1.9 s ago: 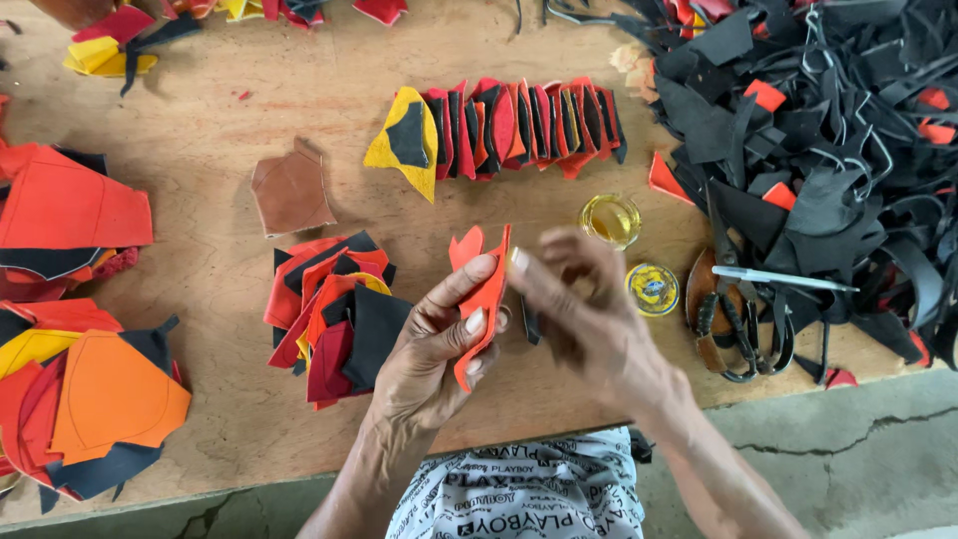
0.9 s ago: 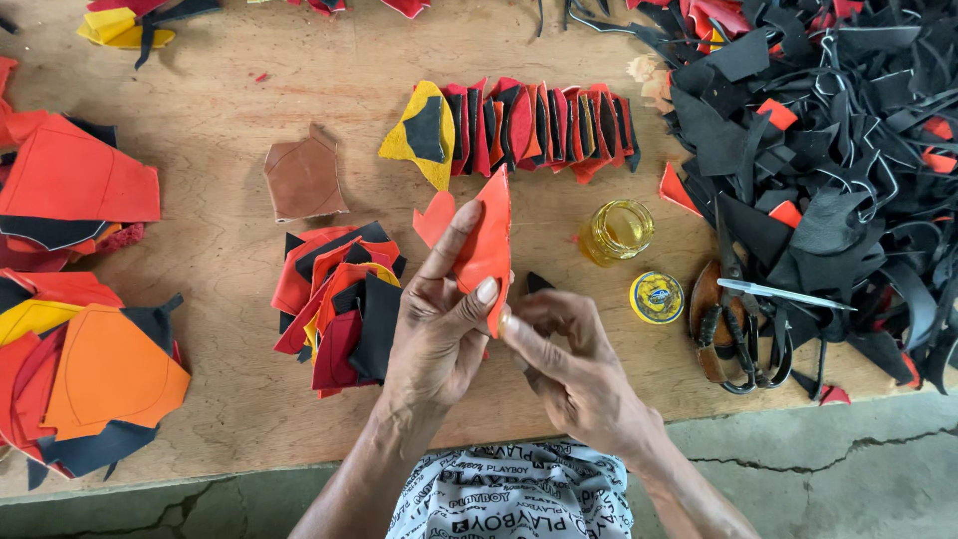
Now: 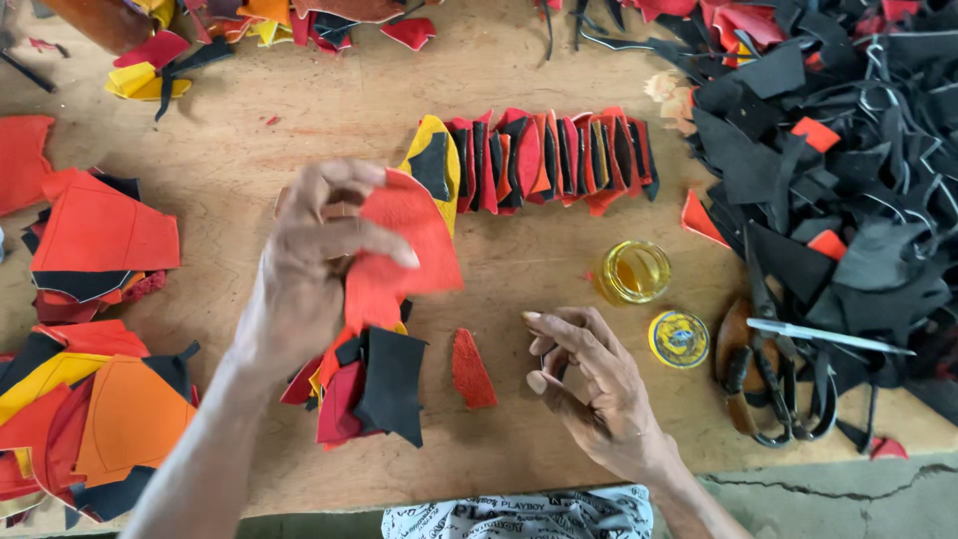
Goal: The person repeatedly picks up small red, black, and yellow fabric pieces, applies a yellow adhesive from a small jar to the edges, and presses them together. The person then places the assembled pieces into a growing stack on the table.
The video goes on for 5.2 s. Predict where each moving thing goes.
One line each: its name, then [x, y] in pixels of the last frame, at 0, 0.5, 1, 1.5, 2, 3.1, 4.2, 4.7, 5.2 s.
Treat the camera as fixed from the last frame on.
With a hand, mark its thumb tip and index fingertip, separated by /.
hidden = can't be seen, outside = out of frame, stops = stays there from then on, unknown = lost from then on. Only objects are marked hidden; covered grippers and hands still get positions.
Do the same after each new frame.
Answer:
large red leather piece: [401, 247] [384, 172] [401, 170] stops
small black leather piece: [535, 343] [535, 343] [535, 343] [535, 343] [553, 335] [549, 321] [529, 333] stops
left hand: [403, 268]/[409, 262] [361, 179]/[389, 183] [384, 179]/[405, 178] [351, 182]/[405, 175] [527, 362]/[545, 310] [535, 330]/[537, 290] [511, 337]/[527, 279] [506, 337]/[519, 275] [506, 336]/[514, 274]
right hand: [531, 376]/[528, 316] [542, 350]/[534, 309] [546, 350]/[539, 312] [551, 350]/[545, 316] [612, 344]/[619, 267] [660, 344]/[658, 289] [536, 411]/[566, 287] [529, 417]/[547, 304] [561, 390]/[550, 335]

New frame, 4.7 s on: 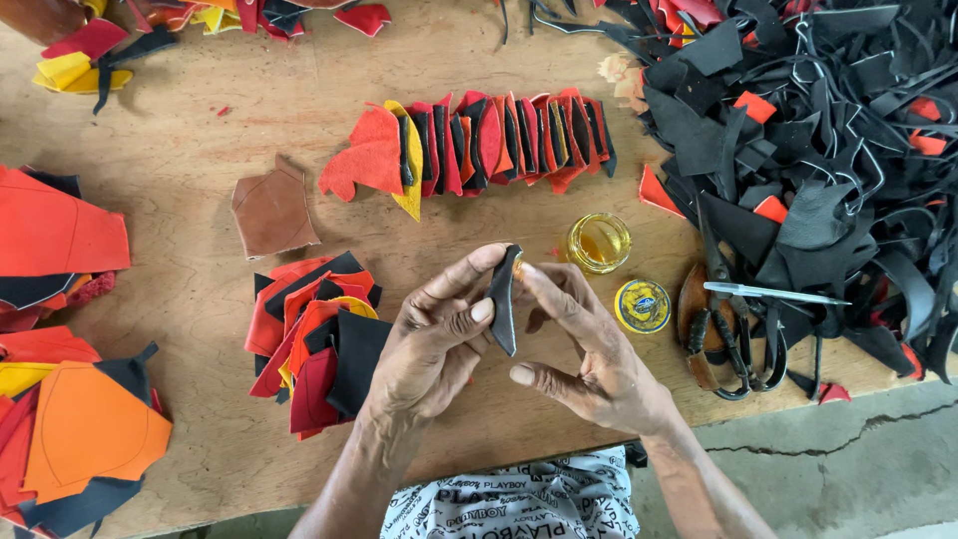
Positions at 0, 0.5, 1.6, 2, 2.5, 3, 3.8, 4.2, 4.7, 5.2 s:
small black leather piece: [504, 299] [504, 300] [497, 313] [497, 324] [499, 329] [486, 310] [466, 286] [435, 285] [374, 151] [379, 144]
left hand: [487, 308]/[497, 251] [488, 308]/[492, 250] [483, 321]/[489, 261] [483, 330]/[493, 270] [483, 339]/[495, 277] [475, 320]/[479, 258] [475, 304]/[451, 245] [420, 299]/[439, 275] [383, 166]/[385, 145] [390, 167]/[390, 139]
right hand: [514, 383]/[525, 271] [541, 358]/[529, 302] [564, 304]/[520, 288] [581, 303]/[534, 255] [585, 290]/[549, 237] [546, 351]/[496, 324] [548, 375]/[527, 340] [502, 358]/[497, 300] [497, 310]/[491, 266] [493, 310]/[484, 267]

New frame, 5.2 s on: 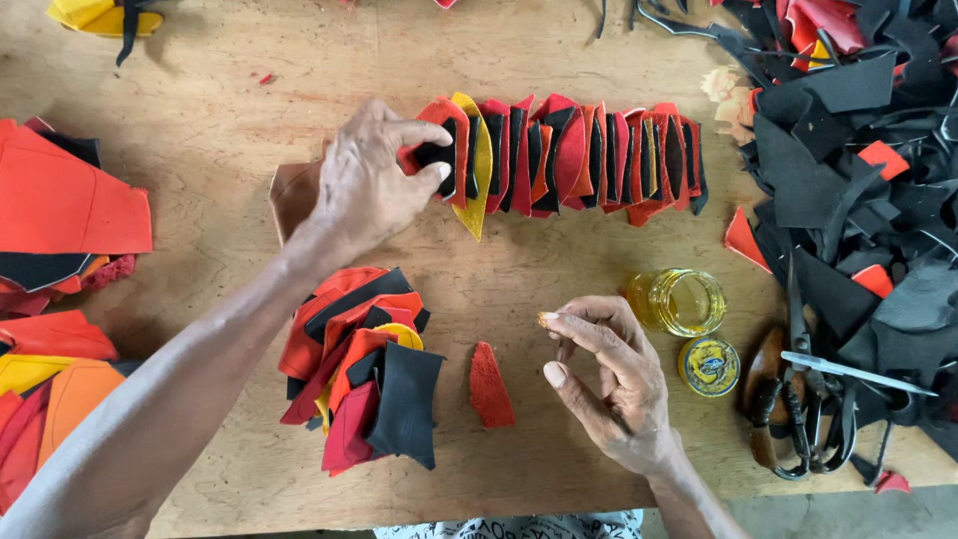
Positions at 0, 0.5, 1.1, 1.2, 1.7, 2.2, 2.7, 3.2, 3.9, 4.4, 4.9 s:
large black leather piece: [406, 403] [406, 403] [406, 403] [406, 403] [406, 403] [423, 437] [413, 445] [506, 391] [495, 362] [513, 363] [526, 371]
small red leather piece: [489, 388] [489, 388] [489, 388] [489, 388] [558, 365] [550, 387] [548, 393] [566, 375] [567, 369] [574, 408] [574, 408]
brown leather piece: [295, 198] [332, 198] [255, 241] stops
left hand: [439, 170]/[442, 137] [344, 218]/[341, 161] [420, 349]/[391, 262] [423, 365]/[388, 274] [422, 447]/[415, 346] [417, 442]/[420, 411] [422, 440]/[425, 415] [475, 358]/[506, 335] [466, 332]/[492, 309] [511, 371]/[476, 277] [518, 373]/[496, 293]
right hand: [547, 367]/[548, 322] [547, 368]/[553, 313] [514, 413]/[521, 311] [521, 411]/[511, 309] [549, 408]/[604, 309] [556, 419]/[577, 342] [557, 419]/[567, 339] [590, 394]/[624, 316] [586, 385]/[618, 313] [679, 398]/[711, 320] [682, 363]/[687, 307]

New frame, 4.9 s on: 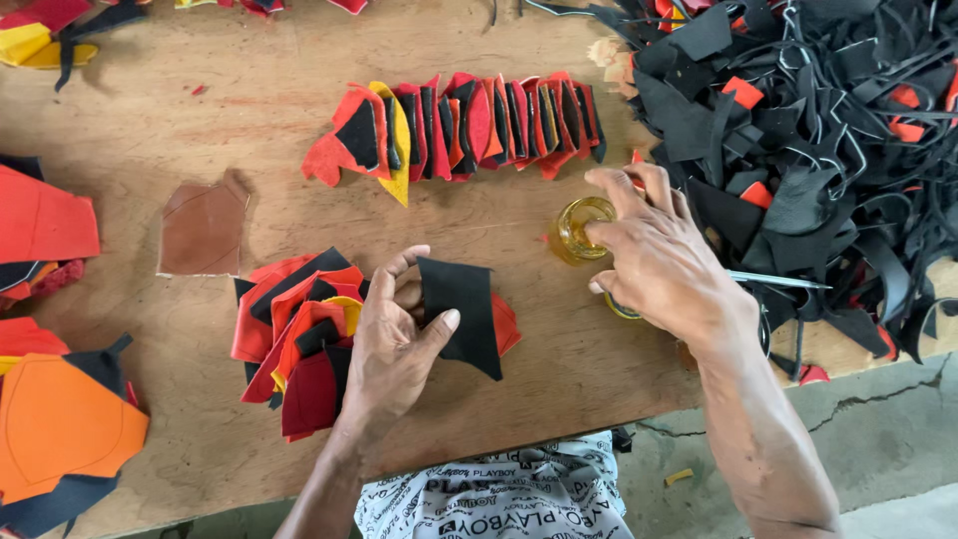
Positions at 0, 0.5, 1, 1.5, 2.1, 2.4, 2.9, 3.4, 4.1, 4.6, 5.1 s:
large black leather piece: [461, 313] [462, 313] [455, 292] [453, 290] [447, 295] [445, 290] [427, 272] [427, 275] [439, 298] [444, 299] [388, 260]
small glass glue jar: [584, 229] [584, 229] [545, 227] stops
left hand: [454, 316]/[426, 249] [456, 314]/[432, 252] [448, 292]/[416, 230] [450, 294]/[434, 237] [449, 339]/[446, 231] [449, 334]/[442, 223] [443, 310]/[416, 206] [444, 313]/[416, 207] [450, 332]/[439, 232] [454, 331]/[444, 230] [418, 279]/[381, 221]
right hand: [600, 291]/[595, 242] [613, 284]/[610, 232] [545, 262]/[563, 233] [632, 313]/[719, 260] [492, 386]/[502, 257] [486, 388]/[487, 272] [484, 381]/[477, 356] [497, 386]/[471, 356] [517, 351]/[474, 328] [523, 305]/[480, 263] [506, 365]/[465, 343]

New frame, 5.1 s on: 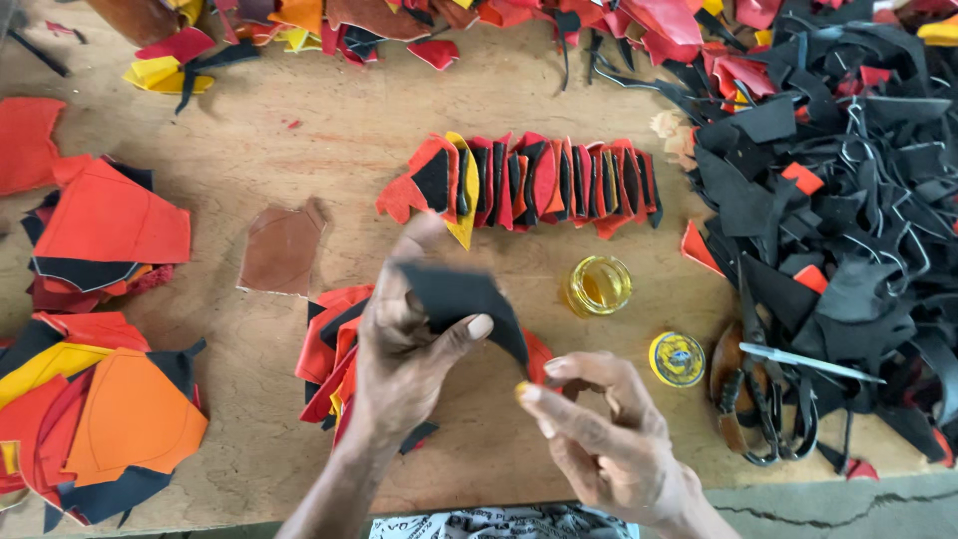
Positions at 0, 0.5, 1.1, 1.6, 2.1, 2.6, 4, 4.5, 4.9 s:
large black leather piece: [464, 304] [420, 216] [421, 193] [433, 184] [417, 184] stops
small red leather piece: [537, 359] [537, 359] [537, 359] [537, 359] [537, 359] [548, 379] [541, 333] [532, 320] [523, 307]
left hand: [486, 323]/[458, 266] [418, 280]/[430, 220] [427, 215]/[432, 190] [434, 210]/[436, 173] [487, 271]/[492, 235] [519, 379]/[550, 350] [530, 358]/[532, 296] [521, 344]/[521, 281] [514, 334]/[510, 272]
right hand: [560, 416]/[530, 392] [549, 375]/[536, 336] [551, 366]/[539, 326] [556, 364]/[547, 325] [614, 350]/[614, 285] [609, 347]/[608, 286] [551, 406]/[574, 283] [546, 404]/[551, 304] [556, 395]/[560, 331]

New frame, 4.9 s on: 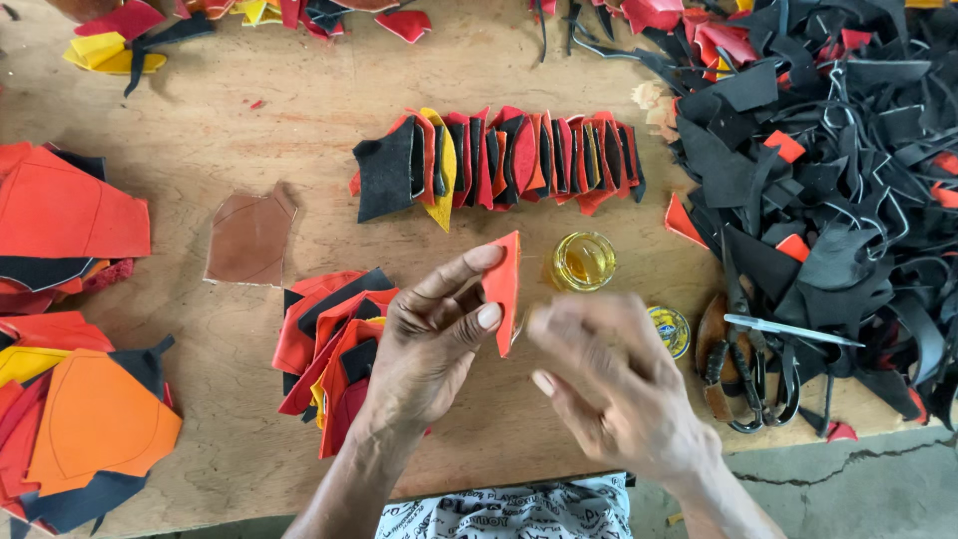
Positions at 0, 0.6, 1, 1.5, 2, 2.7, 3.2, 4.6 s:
small red leather piece: [503, 289] [502, 305] [517, 337] [479, 291] [409, 163] [388, 148] [387, 157] [387, 157]
pile of red, black and yellow leather pieces: [332, 355] [332, 355] [332, 355] [332, 355] [332, 355] [332, 355] [332, 355] [430, 322]
left hand: [494, 317]/[489, 252] [493, 325]/[491, 261] [505, 358]/[506, 291] [471, 320]/[453, 245] [388, 218]/[408, 180] [392, 162]/[391, 140] [334, 226]/[326, 185] [467, 373]/[441, 296]
right hand: [539, 377]/[541, 314] [555, 361]/[521, 321] [553, 313]/[542, 242] [530, 404]/[496, 375] [500, 342]/[485, 300] [485, 338]/[465, 292] [490, 342]/[467, 289] [553, 391]/[606, 300]

